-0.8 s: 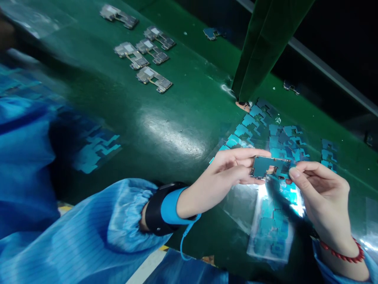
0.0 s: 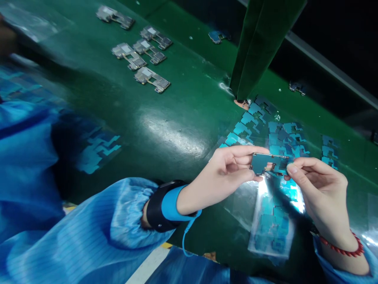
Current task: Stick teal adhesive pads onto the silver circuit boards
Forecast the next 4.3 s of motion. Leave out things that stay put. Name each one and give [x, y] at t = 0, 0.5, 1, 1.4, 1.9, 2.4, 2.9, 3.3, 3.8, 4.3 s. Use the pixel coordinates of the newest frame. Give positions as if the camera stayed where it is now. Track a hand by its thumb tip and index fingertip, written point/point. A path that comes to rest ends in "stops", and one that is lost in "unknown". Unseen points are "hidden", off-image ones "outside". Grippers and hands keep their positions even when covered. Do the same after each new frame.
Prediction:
silver circuit board: [270, 166] [268, 165] [264, 165] [262, 165] [261, 162] [256, 154] [302, 121] [338, 133] [347, 137] [358, 143]
teal adhesive pad: [269, 163] [268, 162] [267, 163] [267, 163] [266, 160] [261, 156] [313, 121] hidden hidden hidden
left hand: [265, 176]/[275, 155] [265, 167]/[272, 152] [264, 167]/[271, 154] [267, 167]/[271, 153] [263, 163]/[270, 151] [259, 147]/[259, 144] [251, 139]/[255, 135] [241, 134]/[244, 128] [243, 138]/[245, 133] [245, 140]/[246, 136]
right hand: [287, 170]/[290, 168] [286, 170]/[290, 169] [284, 168]/[288, 170] [286, 166]/[289, 172] [293, 158]/[287, 161] [271, 175]/[262, 168] [327, 127]/[316, 131] [344, 137]/[345, 136] [319, 112]/[322, 107] [293, 153]/[301, 138]

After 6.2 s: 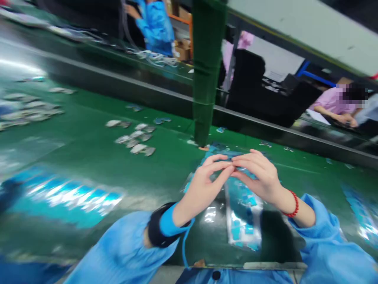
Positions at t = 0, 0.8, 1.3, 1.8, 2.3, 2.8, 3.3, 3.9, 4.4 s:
silver circuit board: [142, 150] [142, 150] [142, 150] [142, 150] [142, 150] [142, 150] [142, 150] [154, 157] [213, 168]
teal adhesive pad: hidden hidden [246, 228] [226, 189] [233, 195] [217, 190] [212, 177] [221, 177] [223, 177]
right hand: [231, 174]/[227, 167] [286, 161]/[278, 166] [296, 217]/[296, 189] [333, 187]/[331, 188] [279, 186]/[276, 185] [230, 182]/[233, 186] [224, 174]/[228, 174] [231, 176]/[235, 176] [230, 173]/[233, 174]

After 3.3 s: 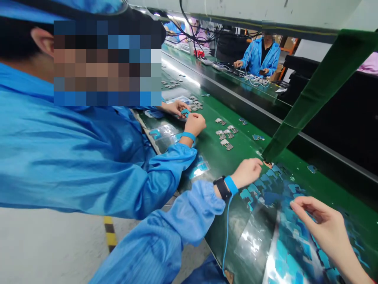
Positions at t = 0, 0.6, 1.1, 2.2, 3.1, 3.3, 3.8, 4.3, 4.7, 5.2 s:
silver circuit board: [227, 144] [234, 152] [278, 191] [282, 198] stops
teal adhesive pad: [276, 200] [284, 206] [286, 207] [282, 201] [281, 202] [281, 201] [281, 201] [282, 202] [282, 202] [281, 199]
left hand: [260, 170]/[263, 165] [241, 157]/[238, 150] [272, 188]/[278, 185] [276, 205]/[283, 191] [276, 206]/[283, 193] [277, 206]/[283, 193] [278, 205]/[282, 194] [277, 203]/[283, 193] [276, 205]/[284, 193] [278, 206]/[283, 194]
right hand: [293, 207]/[295, 210] [299, 215]/[302, 218] [297, 210]/[300, 213] [295, 210]/[296, 210] stops

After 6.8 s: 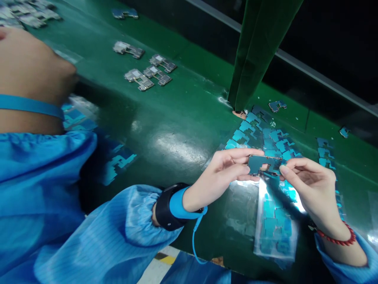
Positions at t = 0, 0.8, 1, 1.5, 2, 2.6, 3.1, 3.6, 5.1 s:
silver circuit board: [266, 166] [263, 166] [262, 164] [260, 164] [260, 164] [253, 156] [296, 125] [329, 130] [329, 130]
teal adhesive pad: [264, 164] [263, 163] [262, 164] [262, 163] [262, 163] [256, 157] [300, 124] hidden hidden
left hand: [255, 169]/[266, 156] [262, 166]/[265, 155] [263, 167]/[265, 155] [263, 166]/[265, 154] [263, 165]/[264, 154] [257, 147]/[258, 149] [247, 141]/[253, 143] [248, 154]/[253, 150] [254, 147]/[250, 174]
right hand: [280, 169]/[284, 173] [278, 169]/[283, 172] [278, 169]/[283, 172] [282, 168]/[283, 173] [284, 163]/[286, 169] [275, 164]/[270, 169] [315, 134]/[308, 138] [322, 145]/[320, 144] [285, 192]/[273, 167]

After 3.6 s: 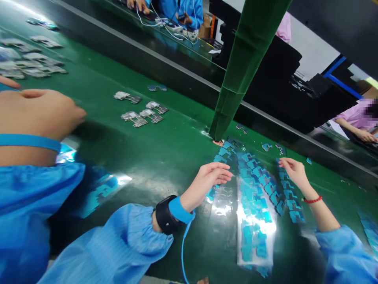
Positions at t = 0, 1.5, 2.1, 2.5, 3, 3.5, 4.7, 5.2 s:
clear plastic backing sheet: hidden [257, 205] outside [339, 246] [351, 249] [351, 249] hidden hidden
left hand: [226, 172]/[230, 169] [229, 164]/[228, 189] [222, 162]/[220, 162] unknown
right hand: [279, 161]/[279, 161] [251, 193]/[243, 177] outside [348, 271]/[342, 248] [281, 200]/[283, 183] [286, 194]/[281, 182] [265, 182]/[258, 185] [265, 189]/[263, 188]

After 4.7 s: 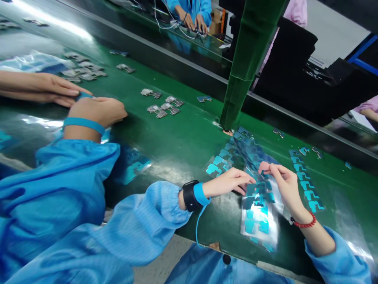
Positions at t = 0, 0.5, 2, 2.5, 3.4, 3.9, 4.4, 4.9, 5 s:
silver circuit board: [157, 111] [157, 111] hidden [190, 122] [243, 157] stops
teal adhesive pad: [255, 193] hidden hidden hidden [253, 157] [250, 164] stops
left hand: [256, 180]/[257, 185] [253, 168]/[247, 189] [169, 110]/[161, 106] [198, 122]/[195, 119] [240, 157]/[244, 152] [239, 167]/[246, 154] [243, 170]/[246, 156] stops

